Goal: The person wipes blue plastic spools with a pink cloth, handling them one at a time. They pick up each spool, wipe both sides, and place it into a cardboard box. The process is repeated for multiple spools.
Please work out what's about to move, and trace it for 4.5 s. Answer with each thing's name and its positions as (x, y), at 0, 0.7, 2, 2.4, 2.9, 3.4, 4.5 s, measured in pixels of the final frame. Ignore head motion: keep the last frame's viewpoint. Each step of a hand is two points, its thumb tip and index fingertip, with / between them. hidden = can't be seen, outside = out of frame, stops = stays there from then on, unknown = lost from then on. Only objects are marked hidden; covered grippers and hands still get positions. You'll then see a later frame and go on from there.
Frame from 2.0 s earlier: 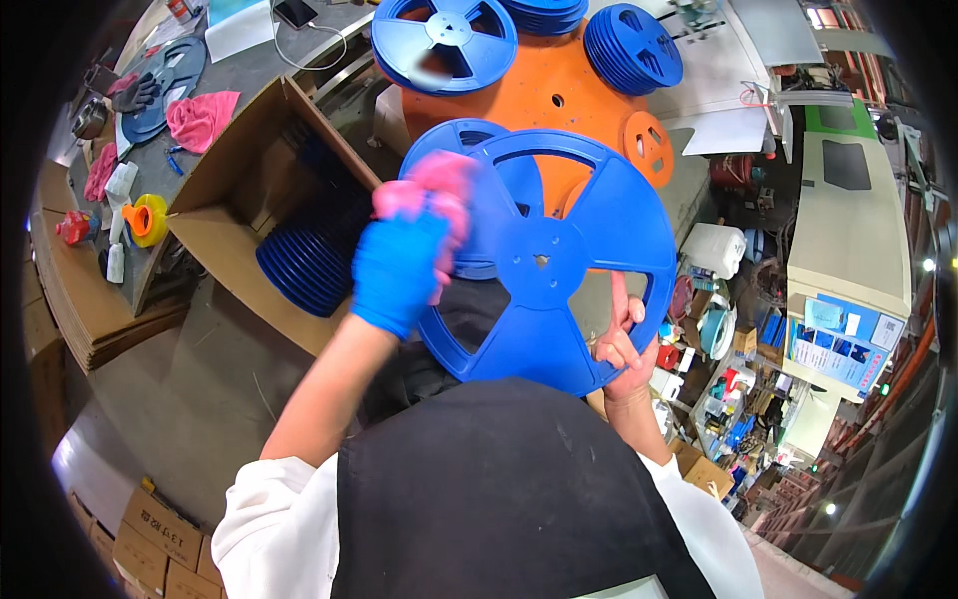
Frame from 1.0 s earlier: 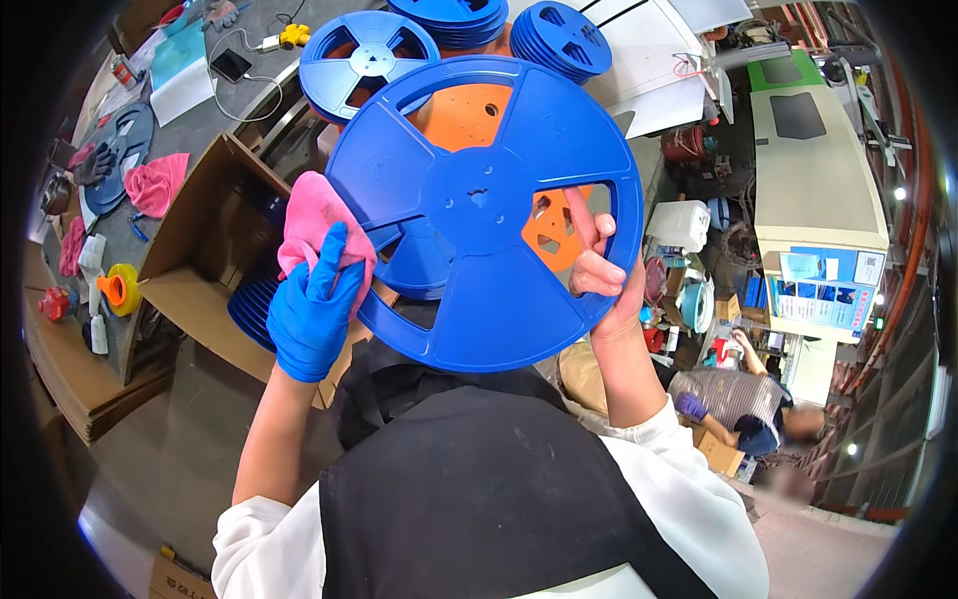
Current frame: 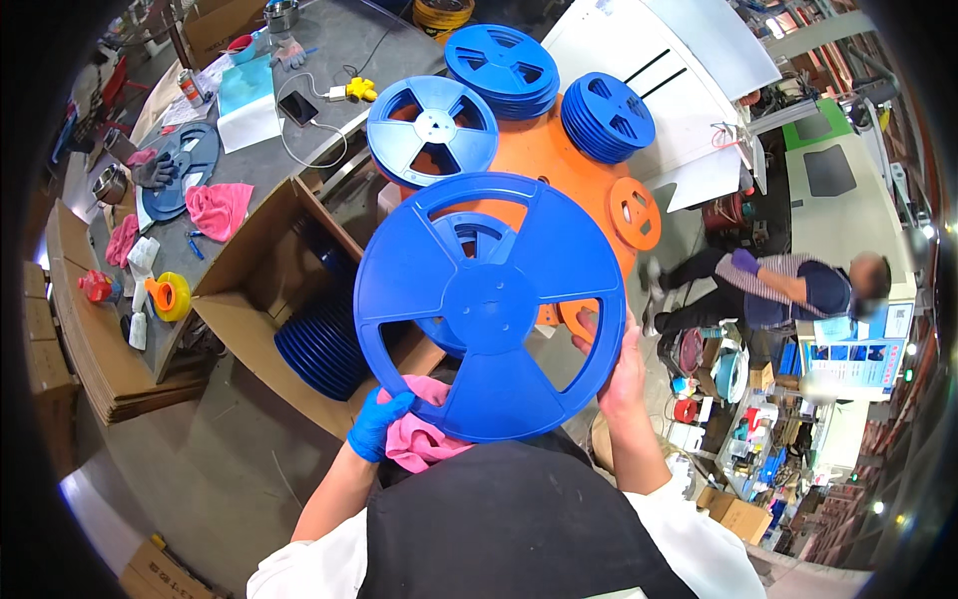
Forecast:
pink cloth: (421, 431) (343, 436) (367, 402) (410, 436) (408, 440) (354, 411) (545, 391)
blue plastic spool: (491, 307) (347, 323) hidden hidden hidden hidden hidden
stack of blue plastic spools: (433, 130) (433, 130) (433, 130) (432, 137) (434, 137) (541, 170) (645, 386)
left hand: (409, 398)/(430, 385) (314, 401)/(334, 393) (366, 387)/(374, 387) (408, 441)/(412, 441) (404, 434)/(417, 438) (348, 403)/(346, 396) (536, 430)/(546, 415)
right hand: (641, 326)/(619, 296) (604, 327)/(591, 309) (503, 269)/(503, 254) (415, 215)/(420, 190) (416, 207)/(417, 183) (599, 192)/(589, 187) (697, 373)/(672, 372)

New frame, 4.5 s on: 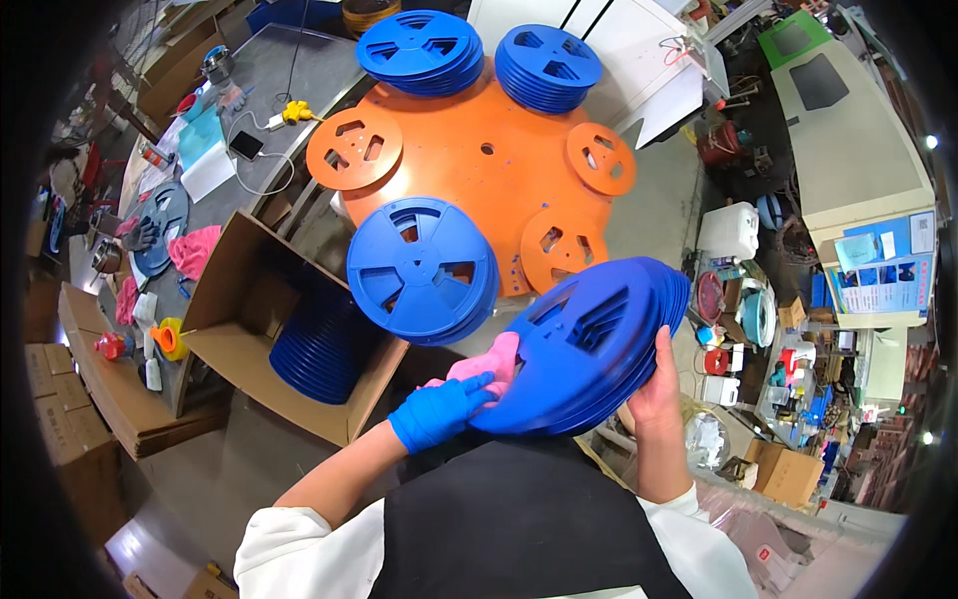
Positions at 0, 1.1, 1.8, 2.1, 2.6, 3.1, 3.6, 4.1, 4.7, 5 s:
pink cloth: (486, 367) (406, 369) (567, 287) (572, 289) (546, 329) (551, 357) (440, 318) (397, 402) (341, 419) (325, 416)
stack of blue plastic spools: (584, 349) (656, 366) (586, 363) (578, 361) (574, 367) (571, 374) (583, 364) (585, 354) (550, 347) (554, 359)
blue plastic spool: hidden (638, 365) (576, 356) (575, 357) (573, 361) (571, 365) (584, 344) (441, 298) (376, 305) (321, 316)
left hand: (481, 411)/(493, 393) (396, 351)/(400, 339) (565, 365)/(583, 325) (570, 353)/(581, 318) (530, 395)/(553, 377) (531, 413)/(558, 403) (431, 376)/(451, 349) (380, 400)/(385, 371) (312, 410)/(330, 381) (291, 407)/(296, 386)
right hand: (668, 322)/(636, 326) (718, 407)/(691, 403) (698, 417)/(657, 426) (699, 421)/(655, 428) (696, 417)/(659, 423) (696, 427)/(659, 433) (715, 398)/(683, 401) (671, 323)/(625, 324) (640, 327)/(608, 332) (649, 338)/(620, 343)

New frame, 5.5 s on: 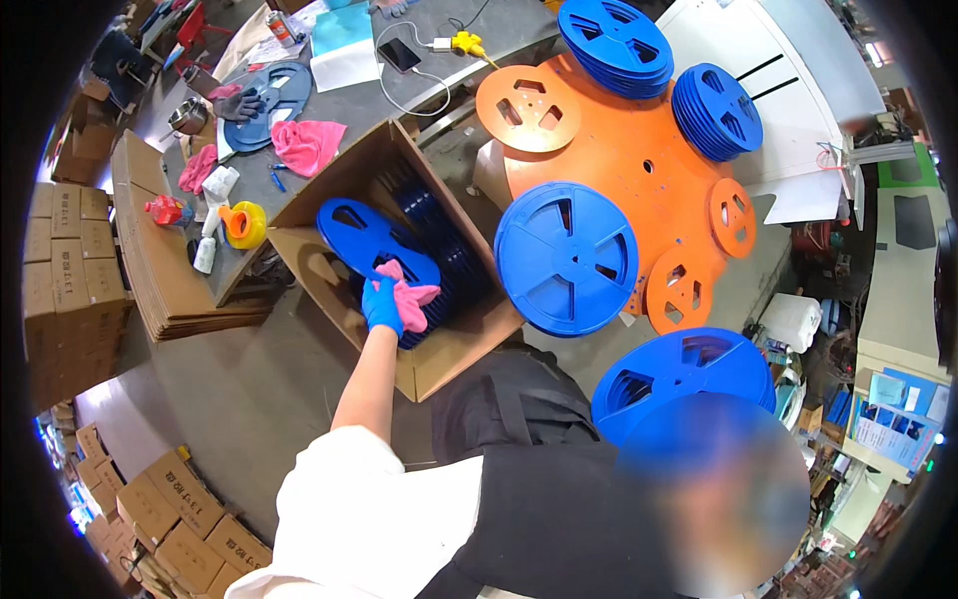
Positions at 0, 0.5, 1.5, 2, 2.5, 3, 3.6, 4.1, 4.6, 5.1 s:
pink cloth: (407, 295) (429, 291) (699, 323) (688, 372) (657, 376) (583, 284) (608, 327) (551, 380) (531, 381) (527, 395)
stack of blue plastic spools: (683, 389) (692, 410) (694, 402) (685, 403) (678, 405) (678, 414) (688, 396) (717, 408) (694, 398) (691, 378)
blue plastic spool: hidden hidden (693, 398) (685, 401) (678, 402) (688, 408) (691, 382) (645, 304) (625, 302) (641, 341)
left hand: (390, 278)/(382, 267) (432, 266)/(430, 274) (667, 383)/(697, 370) (641, 415)/(674, 414) (622, 428)/(649, 428) (558, 328)/(577, 298) (564, 369)/(594, 369) (544, 367)/(553, 345) (524, 367)/(535, 350) (522, 379)/(538, 366)
right hand: (748, 421)/(724, 417) (750, 466)/(731, 453) (752, 483)/(724, 478) (747, 479)/(718, 474) (744, 481)/(716, 475) (743, 499)/(717, 496) (767, 454)/(740, 447) (762, 456)/(737, 446) (753, 440)/(725, 438) (748, 423)/(717, 401)

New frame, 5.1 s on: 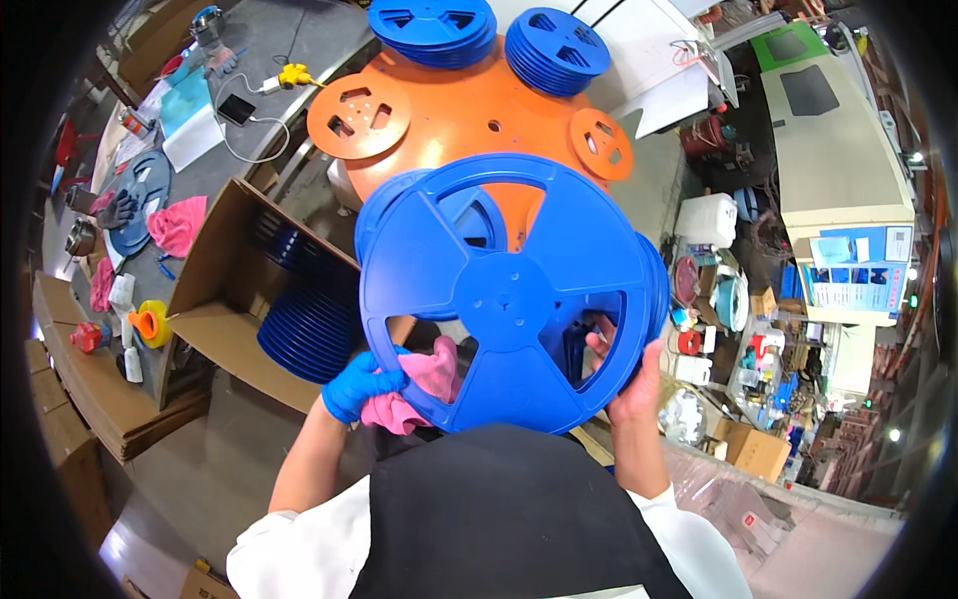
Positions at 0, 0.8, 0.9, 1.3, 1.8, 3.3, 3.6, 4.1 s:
pink cloth: (416, 389) (467, 267) (487, 294) (467, 291) (393, 336) (316, 327) (329, 326) (495, 241)
stack of blue plastic spools: (581, 314) (568, 331) (566, 333) (565, 338) (570, 331) (590, 352) (597, 325) (568, 319)
blue plastic spool: (506, 297) (551, 331) (550, 332) (549, 336) (557, 330) (286, 288) hidden hidden
left hand: (400, 376)/(420, 358) (479, 336)/(496, 318) (484, 347)/(501, 330) (488, 344)/(499, 325) (397, 325)/(404, 315) (301, 303)/(301, 306) (317, 318)/(312, 307) (502, 320)/(531, 293)
right hand: (665, 337)/(620, 327) (667, 381)/(648, 348) (668, 384)/(649, 351) (663, 386)/(645, 357) (668, 392)/(650, 365) (679, 383)/(650, 373) (701, 393)/(670, 376) (699, 389)/(661, 394)

